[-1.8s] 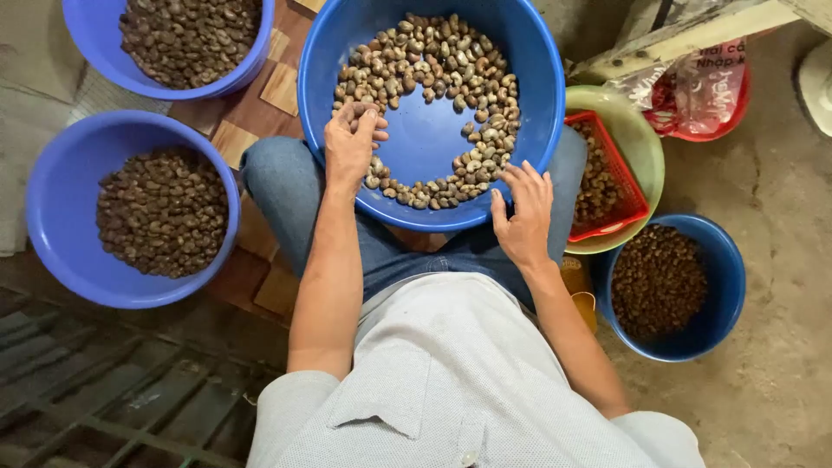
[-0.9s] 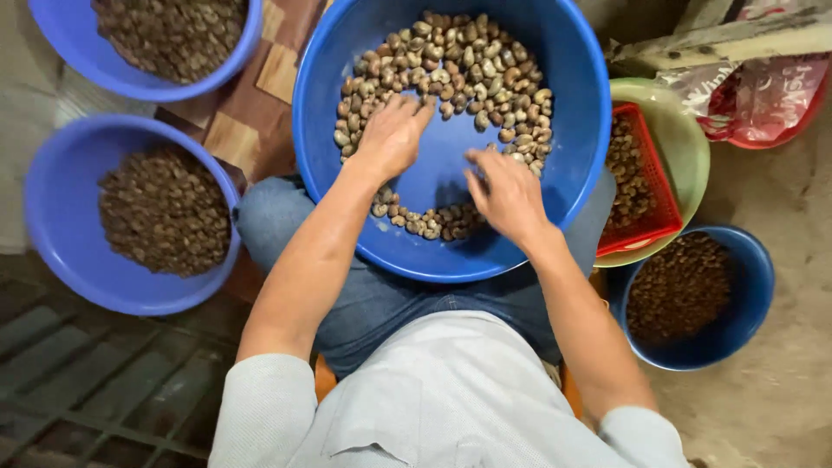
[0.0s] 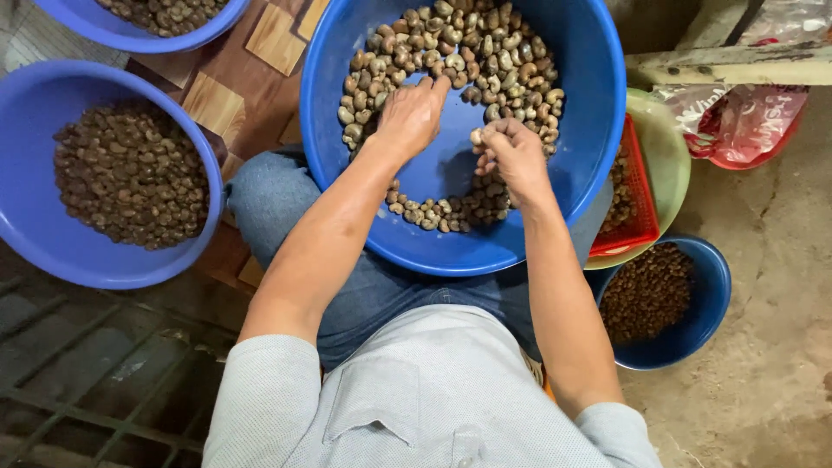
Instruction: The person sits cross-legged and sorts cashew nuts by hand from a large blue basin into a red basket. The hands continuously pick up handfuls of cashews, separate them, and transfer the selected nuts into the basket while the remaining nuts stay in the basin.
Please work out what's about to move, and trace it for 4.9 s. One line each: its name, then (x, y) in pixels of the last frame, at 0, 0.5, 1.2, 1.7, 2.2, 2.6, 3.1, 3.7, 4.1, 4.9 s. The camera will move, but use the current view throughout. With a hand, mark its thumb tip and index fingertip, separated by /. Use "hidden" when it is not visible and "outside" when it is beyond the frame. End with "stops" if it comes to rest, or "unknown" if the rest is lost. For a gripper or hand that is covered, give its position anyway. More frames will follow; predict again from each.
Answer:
handful of cashews: (485, 143) (468, 131) (498, 135) (444, 145) (452, 144) (512, 142) (500, 139) (502, 139) (500, 137) (480, 138)
left hand: (427, 105)/(434, 94) (409, 63)/(415, 48) (405, 117)/(411, 105) (416, 66)/(431, 72) (413, 91)/(409, 79) (406, 104)/(410, 78) (428, 84)/(430, 81) (418, 65)/(417, 77) (392, 105)/(398, 69) (426, 59)/(438, 78)
right hand: (487, 134)/(481, 136) (450, 114)/(456, 124) (513, 105)/(495, 114) (419, 137)/(432, 135) (435, 132)/(433, 136) (519, 97)/(511, 129) (483, 122)/(498, 122) (512, 97)/(500, 117) (496, 102)/(489, 105) (479, 101)/(469, 109)

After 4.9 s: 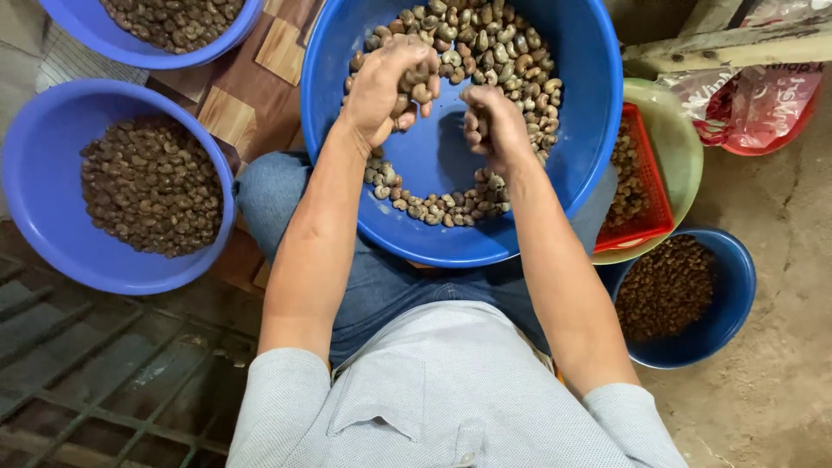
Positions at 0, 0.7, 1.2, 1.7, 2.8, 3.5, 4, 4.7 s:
handful of cashews: (481, 126) (476, 140) (488, 148) (628, 162) (666, 177) hidden hidden hidden
left hand: (420, 48)/(433, 67) (413, 126)/(403, 102) (516, 147)/(515, 141) (418, 113)/(407, 55) (446, 140)/(447, 120) (443, 108)/(440, 89) (436, 92)/(431, 79) (440, 134)/(441, 130)
right hand: (478, 89)/(468, 99) (477, 101)/(466, 125) (491, 103)/(469, 124) (665, 120)/(632, 130) (674, 166)/(686, 166) (461, 112)/(493, 67) (436, 92)/(449, 27) (497, 172)/(507, 133)

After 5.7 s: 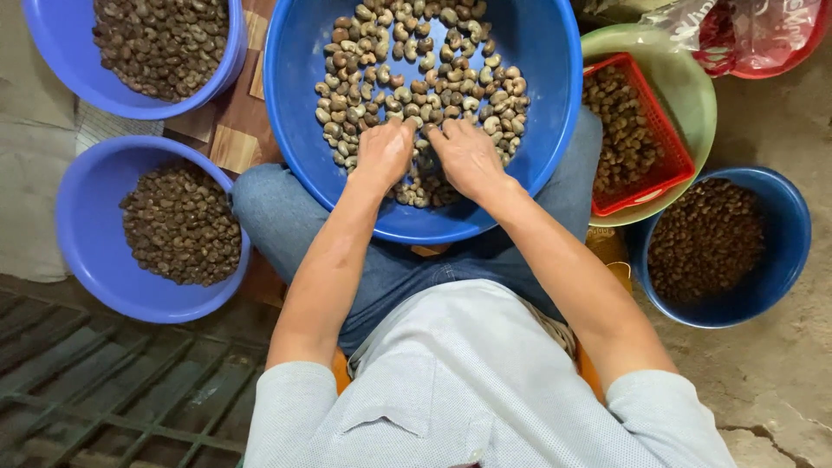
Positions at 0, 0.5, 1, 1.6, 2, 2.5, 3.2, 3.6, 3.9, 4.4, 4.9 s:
handful of cashews: hidden (444, 139) (454, 139) (470, 122) (480, 123) (473, 132) (458, 155) (451, 154) (465, 127) (468, 135) (473, 155)
left hand: (404, 137)/(406, 135) (410, 142)/(408, 136) (407, 149)/(409, 140) (416, 134)/(411, 128) (426, 112)/(432, 115) (419, 151)/(427, 120) (424, 151)/(416, 136) (412, 116)/(416, 112) (416, 137)/(419, 136) (417, 160)/(414, 152) (402, 99)/(418, 93)
right hand: (442, 142)/(434, 134) (440, 139)/(435, 128) (445, 142)/(445, 137) (472, 97)/(461, 102) (488, 77)/(477, 106) (464, 93)/(458, 111) (436, 160)/(451, 151) (430, 160)/(446, 153) (465, 95)/(462, 100) (448, 124)/(460, 138) (461, 162)/(460, 148)

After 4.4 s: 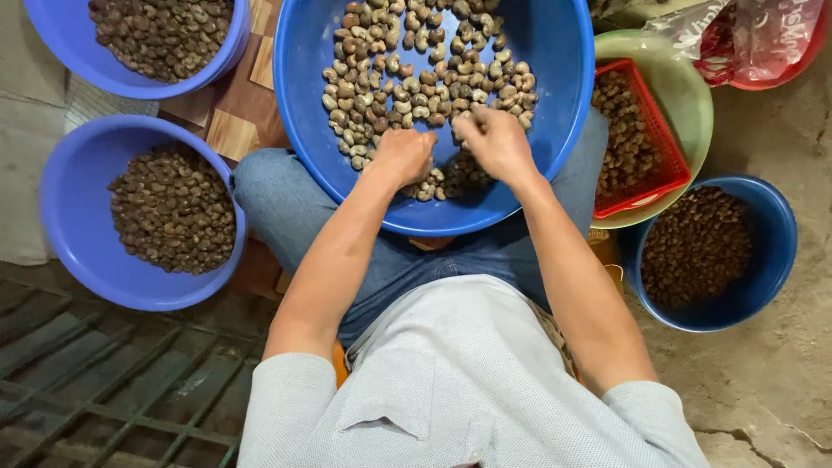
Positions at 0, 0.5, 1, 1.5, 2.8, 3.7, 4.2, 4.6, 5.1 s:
handful of cashews: (478, 135) (479, 156) (478, 156) (474, 134) (472, 118) (445, 144) (421, 136) (441, 129) (643, 132)
left hand: (422, 158)/(420, 150) (419, 96)/(436, 90) (400, 131)/(398, 128) (407, 138)/(408, 140) (408, 126)/(404, 120) (403, 68)/(406, 75) (428, 92)/(429, 102) (397, 70)/(417, 87) (429, 104)/(430, 107)
right hand: (459, 123)/(470, 138) (467, 162)/(467, 148) (462, 163)/(470, 156) (464, 94)/(457, 116) (473, 81)/(460, 87) (429, 133)/(441, 103) (430, 102)/(401, 117) (453, 92)/(431, 103) (682, 106)/(652, 103)

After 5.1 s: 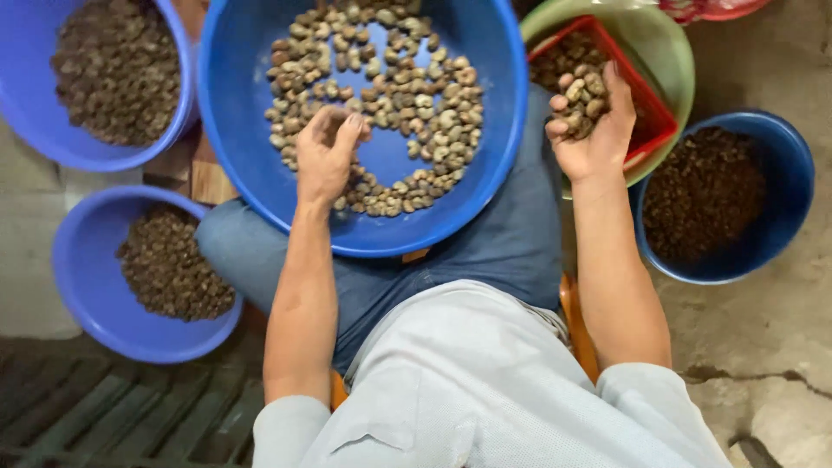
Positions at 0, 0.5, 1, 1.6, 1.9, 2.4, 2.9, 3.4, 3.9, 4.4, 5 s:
large blue basin: (363, 96) (363, 96) (397, 98) (381, 107) (374, 109) (373, 112) (363, 108) stops
handful of cashews: (584, 101) (590, 141) hidden hidden hidden hidden hidden hidden hidden hidden hidden
handful of cashews: hidden hidden hidden hidden hidden hidden hidden (412, 125) (436, 112) (430, 143) (425, 127)
left hand: (355, 123)/(359, 125) (415, 239)/(403, 213) (418, 250)/(411, 232) (437, 228)/(427, 213) (439, 139)/(431, 115) (423, 159)/(413, 119) (370, 174)/(367, 172) (374, 159)/(374, 155) (385, 158)/(387, 150) (361, 141)/(347, 122) (375, 159)/(363, 147)
right hand: (616, 67)/(586, 70) (603, 129)/(591, 135) (596, 100)/(600, 95) (507, 121)/(536, 78) (501, 127)/(533, 83) (501, 132)/(529, 89) (429, 127)/(420, 104) (404, 130)/(409, 119) (434, 90)/(427, 96) (407, 143)/(420, 126) (420, 97)/(405, 107)

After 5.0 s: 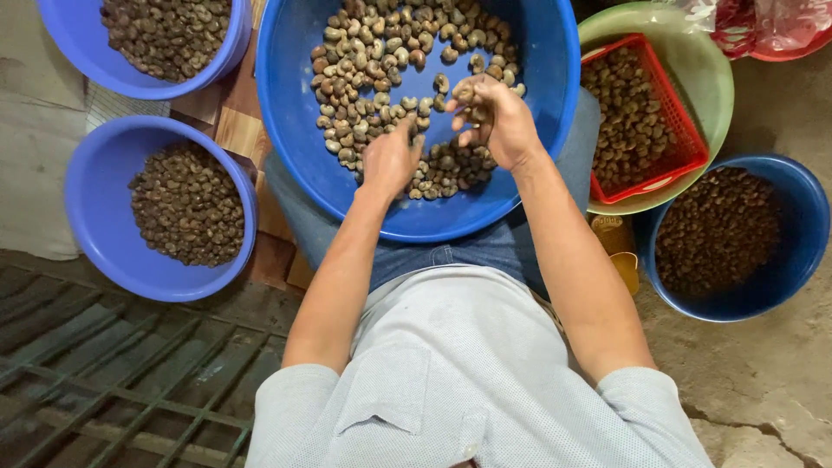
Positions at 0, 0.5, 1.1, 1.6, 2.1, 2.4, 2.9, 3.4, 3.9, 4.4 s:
handful of cashews: (477, 112) (457, 148) (480, 122) (489, 123) (475, 142) (470, 138) (480, 125) (472, 135) (457, 166) (437, 156)
left hand: (417, 138)/(407, 125) (412, 121)/(403, 130) (430, 146)/(431, 138) (443, 155)/(428, 144) (438, 154)/(425, 129) (435, 145)/(427, 131) (406, 121)/(413, 125) (418, 162)/(414, 146) (411, 123)/(410, 128) (399, 109)/(400, 108)
right hand: (479, 81)/(460, 89) (435, 147)/(446, 136) (480, 91)/(468, 97) (469, 98)/(475, 109) (461, 142)/(469, 133) (453, 133)/(462, 131) (476, 78)/(470, 98) (442, 126)/(454, 133) (442, 168)/(446, 155) (427, 128)/(430, 148)

